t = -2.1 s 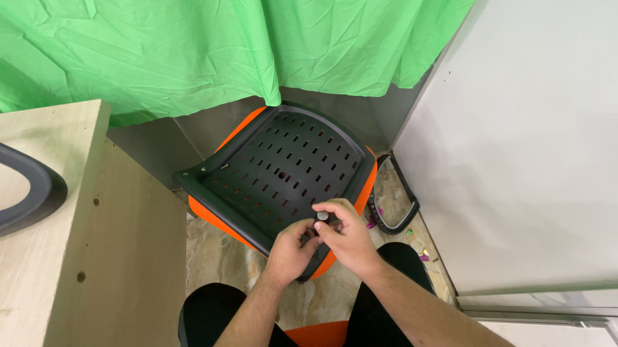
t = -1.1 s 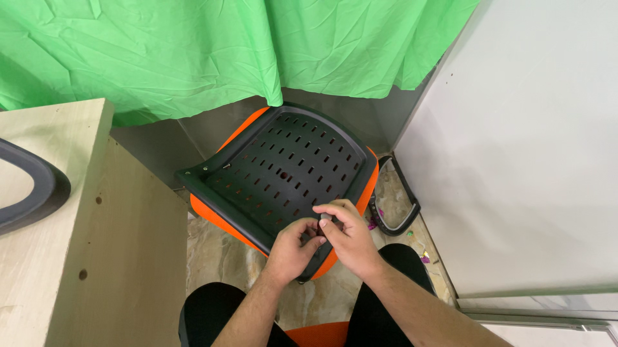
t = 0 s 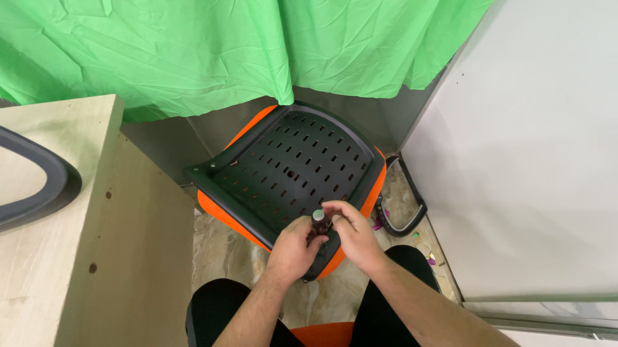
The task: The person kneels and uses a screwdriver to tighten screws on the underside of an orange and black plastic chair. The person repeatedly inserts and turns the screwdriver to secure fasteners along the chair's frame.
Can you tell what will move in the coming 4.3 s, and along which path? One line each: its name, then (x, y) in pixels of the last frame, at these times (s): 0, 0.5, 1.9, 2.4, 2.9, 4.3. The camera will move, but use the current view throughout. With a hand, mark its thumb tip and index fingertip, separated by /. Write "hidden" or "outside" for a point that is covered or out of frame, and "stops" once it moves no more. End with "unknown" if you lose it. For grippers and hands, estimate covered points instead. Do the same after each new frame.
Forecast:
screwdriver with dark red handle: (320, 224) (303, 228) (296, 223) (277, 220) (288, 220) (249, 216)
orange and black plastic chair: (292, 178) (293, 176) (292, 177) (293, 177) (302, 178) (304, 183)
left hand: (324, 239)/(319, 228) (314, 239)/(309, 227) (310, 234)/(305, 225) (292, 224)/(283, 220) (302, 229)/(296, 226) (264, 220)/(259, 214)
right hand: (336, 216)/(323, 208) (329, 249)/(325, 241) (328, 245)/(328, 241) (321, 240)/(323, 235) (323, 239)/(328, 238) (290, 249)/(280, 219)

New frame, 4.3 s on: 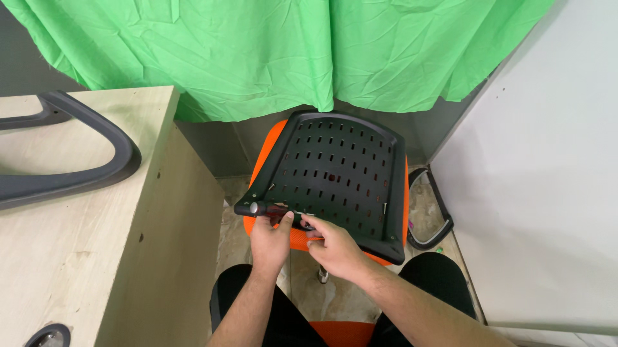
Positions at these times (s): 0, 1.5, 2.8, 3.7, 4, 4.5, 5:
screwdriver with dark red handle: (276, 209) (350, 225) (355, 245) (364, 244) (367, 242) (365, 240) (373, 236)
orange and black plastic chair: (330, 182) (355, 180) (353, 179) stops
left hand: (290, 214)/(285, 208) (360, 231)/(355, 217) (341, 234)/(343, 227) (345, 254)/(340, 255) (346, 256)/(340, 255) (324, 247)/(323, 237) (334, 260)/(339, 250)
right hand: (312, 243)/(304, 215) (389, 222)/(393, 205) (346, 243)/(343, 232) (354, 241)/(353, 228) (358, 241)/(355, 225) (360, 243)/(354, 224) (369, 238)/(364, 218)

